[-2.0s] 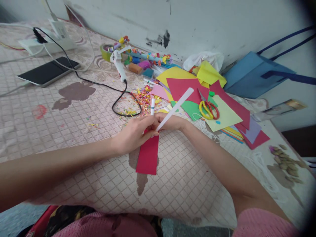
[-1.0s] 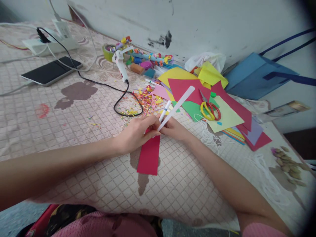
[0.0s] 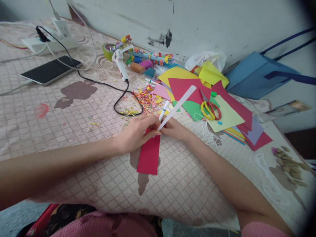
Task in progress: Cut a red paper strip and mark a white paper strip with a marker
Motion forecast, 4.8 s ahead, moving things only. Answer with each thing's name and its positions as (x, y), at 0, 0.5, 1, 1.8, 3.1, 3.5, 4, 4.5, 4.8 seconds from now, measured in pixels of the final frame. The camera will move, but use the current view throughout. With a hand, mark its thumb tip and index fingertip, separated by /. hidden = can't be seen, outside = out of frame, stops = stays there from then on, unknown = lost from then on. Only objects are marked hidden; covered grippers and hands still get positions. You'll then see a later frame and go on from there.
white marker with pink tip: (163, 113) (170, 118) (174, 125) (174, 135) (169, 148) (172, 146) (177, 134) (176, 130) (176, 130)
right hand: (154, 130)/(156, 130) (156, 130)/(157, 132) (159, 132)/(159, 135) (160, 139)/(160, 141) (157, 144)/(153, 143) (160, 143)/(156, 143) (161, 137)/(161, 137) (160, 135)/(161, 136) (160, 135)/(161, 135)

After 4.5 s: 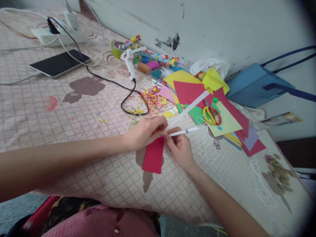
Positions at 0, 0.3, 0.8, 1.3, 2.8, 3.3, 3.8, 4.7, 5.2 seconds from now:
white marker with pink tip: (181, 132) (181, 131) (179, 125) (171, 116) (181, 149) (174, 148) (172, 149) stops
right hand: (166, 136)/(166, 137) (166, 135)/(166, 136) (164, 131)/(166, 133) (160, 131)/(164, 130) (166, 146)/(164, 144) (163, 143)/(159, 141) stops

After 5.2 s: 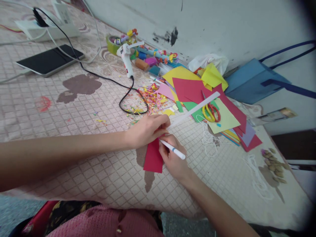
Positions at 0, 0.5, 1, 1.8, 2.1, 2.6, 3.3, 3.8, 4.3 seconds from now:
white paper strip: (193, 111) (191, 110) (191, 110) (189, 109) (188, 108) (187, 107) (187, 108) (188, 110) (170, 91)
white marker with pink tip: (172, 148) (174, 148) (182, 139) (190, 132) (189, 130) (180, 128) (178, 123) (173, 115) (184, 120)
left hand: (165, 129)/(165, 130) (165, 129)/(165, 130) (166, 130)/(165, 130) (167, 130)/(164, 130) (166, 130)/(164, 130) (165, 130)/(163, 130) (166, 130)/(164, 130) (166, 131)/(165, 131) (161, 123)/(159, 121)
right hand: (162, 143)/(159, 142) (163, 144)/(160, 142) (166, 140)/(165, 139) (178, 131)/(178, 133) (174, 132)/(175, 133) (166, 134)/(166, 134) (163, 131)/(164, 131) (160, 128)/(163, 129) (170, 121)/(172, 122)

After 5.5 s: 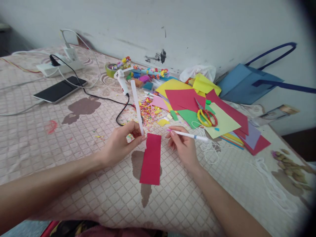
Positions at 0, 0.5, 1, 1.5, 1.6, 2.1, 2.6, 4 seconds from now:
white paper strip: (138, 109) (138, 108) (155, 116) (159, 120) (159, 120) (160, 121) (164, 123) (160, 127)
white marker with pink tip: (188, 135) (178, 140) (182, 174) (181, 179) (181, 179) (177, 180) (177, 181) (180, 134)
left hand: (143, 136)/(140, 138) (144, 136)/(141, 137) (154, 141)/(151, 142) (155, 144)/(153, 144) (155, 144)/(153, 143) (156, 145)/(154, 144) stops
right hand: (172, 132)/(170, 129) (171, 133)/(169, 129) (171, 162)/(165, 160) (171, 167)/(163, 163) (171, 167)/(163, 163) (170, 170)/(161, 166) (169, 170)/(160, 165) (166, 136)/(167, 141)

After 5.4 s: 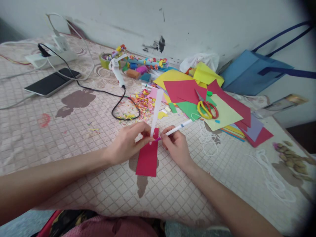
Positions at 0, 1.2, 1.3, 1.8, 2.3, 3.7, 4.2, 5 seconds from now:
white paper strip: (156, 115) (163, 122) (163, 120) (164, 120) (162, 121) (167, 120) stops
white marker with pink tip: (175, 130) (173, 131) (172, 131) (172, 131) (176, 130) (171, 131) (170, 131) (165, 122)
right hand: (161, 134)/(163, 136) (159, 137)/(160, 139) (160, 137)/(160, 139) (159, 138)/(159, 140) (161, 134)/(162, 136) (158, 139)/(158, 140) (157, 139)/(157, 141) (152, 136)/(153, 137)

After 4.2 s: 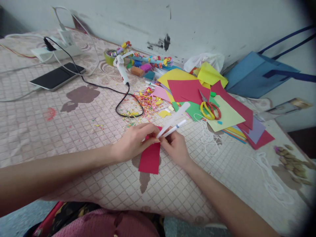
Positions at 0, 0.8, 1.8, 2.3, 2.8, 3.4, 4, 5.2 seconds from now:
white marker with pink tip: (173, 130) (168, 121) (172, 129) (175, 134) (176, 140) (179, 143) (172, 159) (176, 146)
right hand: (160, 138)/(160, 139) (155, 134)/(156, 135) (156, 136)/(157, 136) (160, 139)/(160, 141) (161, 143)/(161, 145) (161, 146)/(161, 147) (158, 152)/(154, 150) (160, 146)/(160, 147)

